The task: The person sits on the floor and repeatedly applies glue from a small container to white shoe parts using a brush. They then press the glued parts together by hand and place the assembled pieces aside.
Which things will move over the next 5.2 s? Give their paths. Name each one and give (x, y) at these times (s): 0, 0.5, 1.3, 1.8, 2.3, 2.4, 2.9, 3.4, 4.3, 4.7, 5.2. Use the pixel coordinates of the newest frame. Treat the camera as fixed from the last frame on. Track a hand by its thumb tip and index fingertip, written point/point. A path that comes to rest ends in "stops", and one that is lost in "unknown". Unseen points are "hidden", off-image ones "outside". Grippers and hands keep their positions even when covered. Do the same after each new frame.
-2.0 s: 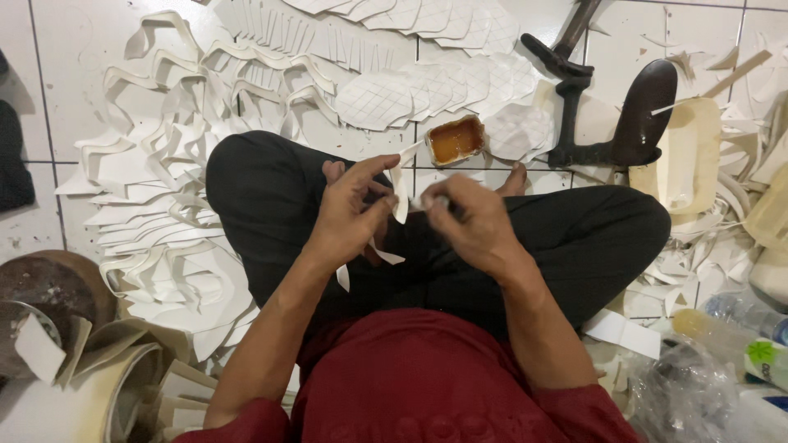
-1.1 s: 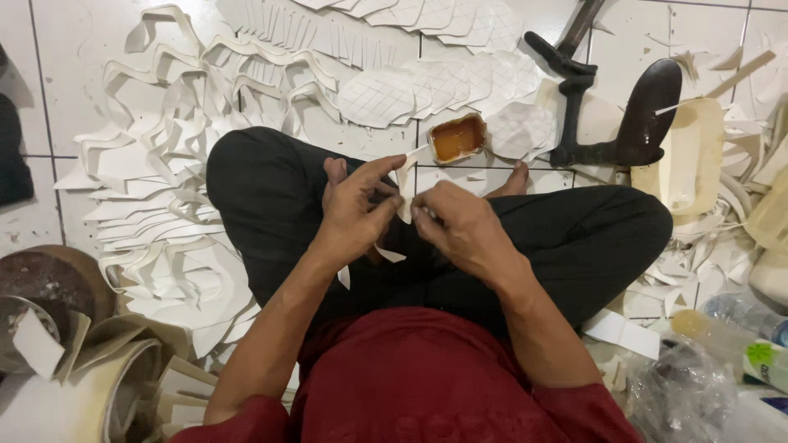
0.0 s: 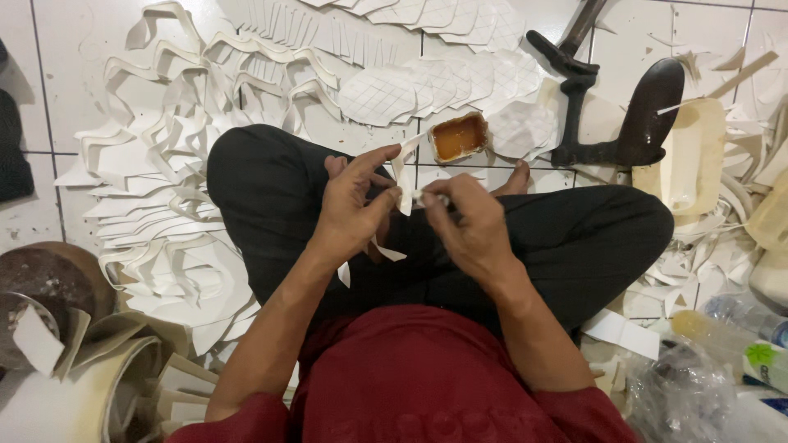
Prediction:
white curved shoe strip: (403, 176) (344, 180) (91, 215) hidden hidden hidden hidden hidden hidden hidden hidden
white curved shoe strip: (374, 242) (374, 242) (374, 242) (374, 242) (374, 242) (374, 242) (374, 242) (354, 239) (348, 240) (359, 236) (393, 230)
small white glue brush: (426, 197) (459, 203) (476, 190) (478, 171) (479, 160) (481, 159) (475, 164) (466, 167) (453, 136) (475, 141) (468, 167)
left hand: (398, 192)/(397, 148) (333, 188)/(334, 160) (89, 225)/(67, 216) (103, 242)/(92, 236) (113, 226)/(90, 214) (154, 210)/(131, 195) (270, 202)/(262, 184) (336, 248)/(333, 230) (339, 240)/(352, 222) (358, 230)/(364, 209) (384, 225)/(387, 202)
right hand: (425, 196)/(425, 192) (450, 204)/(453, 202) (474, 182)/(475, 182) (477, 167)/(480, 169) (481, 163)/(480, 160) (479, 163)/(485, 167) (465, 171)/(477, 150) (461, 171)/(461, 158) (463, 141)/(453, 135) (470, 145)/(476, 129) (466, 169)/(467, 162)

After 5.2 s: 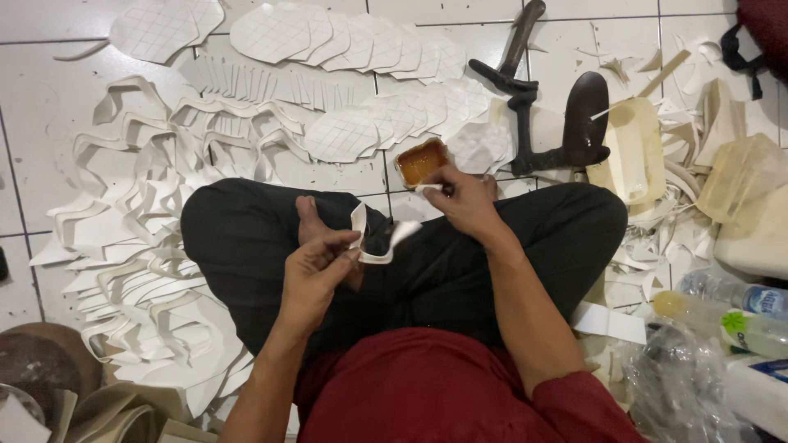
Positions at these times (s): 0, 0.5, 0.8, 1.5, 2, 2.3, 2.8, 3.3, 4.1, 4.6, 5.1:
white curved shoe strip: (371, 257) (386, 257) (393, 260) (398, 261) (399, 260) (397, 257) (392, 245) (384, 239) (383, 248) (382, 232) (380, 229)
small white glue brush: (430, 188) (434, 206) (417, 220) (407, 206) (414, 212) (410, 230) (401, 235) (417, 215) (429, 164) (429, 181) (386, 224)
left hand: (357, 254)/(357, 231) (380, 243)/(379, 216) (387, 240)/(383, 205) (387, 241)/(383, 207) (387, 241)/(386, 205) (386, 241)/(383, 204) (381, 237)/(379, 196) (370, 228)/(368, 193) (361, 242)/(362, 210) (366, 240)/(359, 200) (373, 239)/(362, 194)
right hand: (428, 190)/(429, 184) (427, 215)/(432, 202) (407, 221)/(414, 201) (394, 211)/(395, 197) (405, 213)/(402, 201) (399, 236)/(397, 221) (394, 239)/(392, 230) (404, 220)/(403, 207) (429, 168)/(432, 165) (428, 186)/(428, 178) (383, 225)/(382, 218)

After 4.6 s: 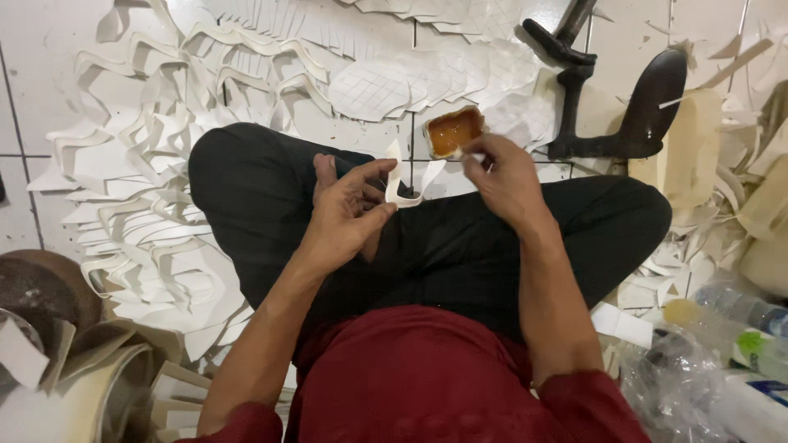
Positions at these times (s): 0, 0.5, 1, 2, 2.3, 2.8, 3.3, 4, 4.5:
white curved shoe strip: (403, 202) (401, 199) (402, 194) (395, 193) (385, 188) (389, 186) (388, 183) (394, 181) (397, 181)
small white glue brush: (465, 154) (416, 198) (413, 198) (411, 206) (468, 144) (455, 131) (469, 148) (410, 203) (416, 191)
left hand: (390, 211)/(388, 166) (397, 211)/(392, 159) (397, 206)/(405, 168) (390, 205)/(402, 176) (379, 197)/(391, 166) (388, 199)/(390, 160) (385, 188)/(391, 166) (389, 207)/(390, 161) (393, 208)/(398, 162)
right hand: (464, 159)/(464, 150) (413, 198)/(413, 190) (412, 200)/(410, 192) (406, 208)/(401, 198) (464, 146)/(463, 138) (456, 131)/(457, 128) (465, 153)/(473, 151) (405, 205)/(401, 195) (407, 192)/(405, 184)

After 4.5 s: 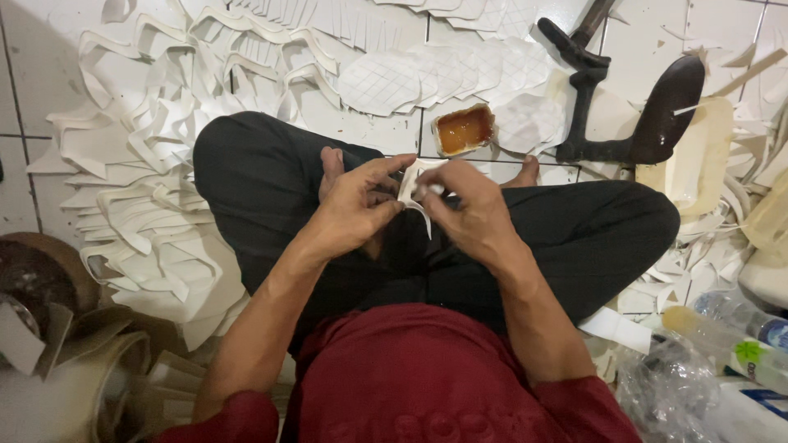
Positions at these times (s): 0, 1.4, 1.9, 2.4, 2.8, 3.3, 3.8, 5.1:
white curved shoe strip: (409, 178) (385, 174) (382, 175) (391, 174) (392, 179) (395, 180) (398, 181) (387, 175)
small white glue brush: (428, 190) (475, 124) (483, 158) (421, 178) (413, 180) (415, 185) (418, 191) (468, 129)
left hand: (403, 205)/(411, 158) (382, 201)/(386, 164) (383, 196)/(384, 158) (392, 197)/(395, 155) (391, 201)/(398, 158) (394, 194)/(403, 163) (393, 202)/(399, 162) (381, 192)/(384, 158)
right hand: (419, 190)/(418, 182) (472, 125)/(474, 121) (474, 161)/(479, 159) (416, 180)/(415, 165) (407, 179)/(407, 171) (407, 185)/(403, 176) (408, 194)/(406, 184) (465, 130)/(468, 129)

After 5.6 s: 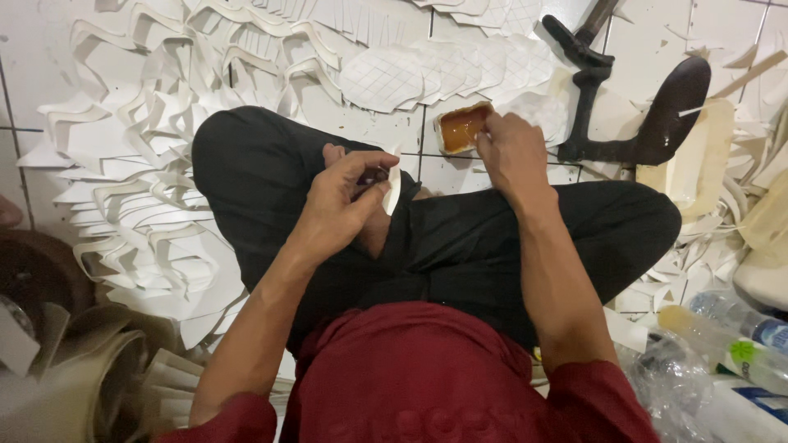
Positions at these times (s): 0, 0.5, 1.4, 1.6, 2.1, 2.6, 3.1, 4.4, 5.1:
white curved shoe strip: (393, 182) (398, 174) (412, 169) (408, 169) (406, 167) (394, 168) (357, 168) (120, 220) hidden
small white glue brush: (483, 135) (455, 162) (431, 170) (422, 197) (426, 195) (472, 177) (475, 163) stops
left hand: (386, 187)/(395, 162) (390, 183)/(398, 149) (396, 189)/(413, 157) (395, 181)/(410, 149) (395, 175)/(404, 139) (386, 169)/(392, 147) (350, 186)/(339, 150) (126, 234)/(98, 234) (73, 248)/(66, 232)
right hand: (480, 136)/(486, 133) (454, 163)/(452, 157) (423, 173)/(421, 165) (416, 199)/(416, 201) (416, 194)/(416, 194) (459, 179)/(457, 173) (466, 162)/(468, 160) (467, 167)/(467, 172) (473, 170)/(469, 166)

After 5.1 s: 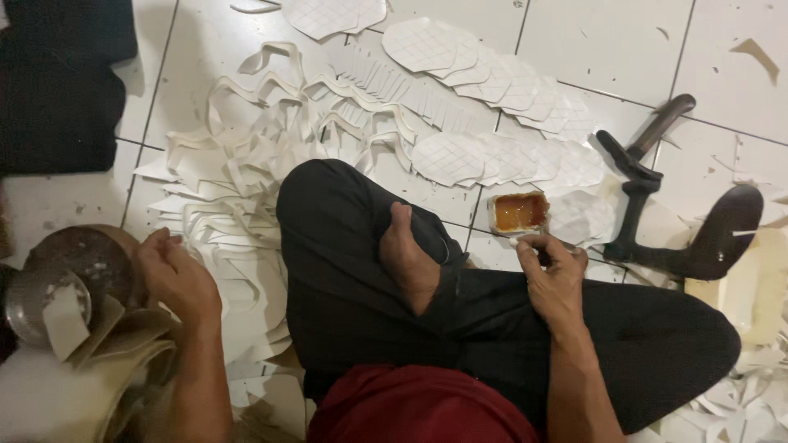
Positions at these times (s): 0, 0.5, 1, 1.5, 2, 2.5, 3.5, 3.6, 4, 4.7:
white curved shoe strip: hidden (228, 178) (238, 169) (350, 244) (348, 271) (368, 267) (470, 269) (470, 270) (472, 268) (458, 256)
small white glue brush: (523, 244) (526, 241) (527, 209) (532, 211) (535, 229) (550, 223) (511, 243) (507, 238) (512, 251) (484, 276)
left hand: (165, 247)/(164, 233) (235, 185)/(220, 170) (235, 175)/(227, 166) (332, 250)/(343, 243) (321, 266)/(329, 246) (355, 248)/(367, 237) (463, 281)/(479, 238) (463, 279)/(480, 238) (465, 284)/(480, 238) (450, 273)/(469, 226)
right hand: (525, 248)/(521, 244) (524, 240)/(525, 237) (529, 208)/(522, 207) (535, 211)/(534, 211) (531, 231)/(537, 235) (556, 224)/(553, 221) (510, 242)/(504, 236) (510, 236)/(504, 232) (506, 249)/(502, 246) (483, 279)/(481, 272)

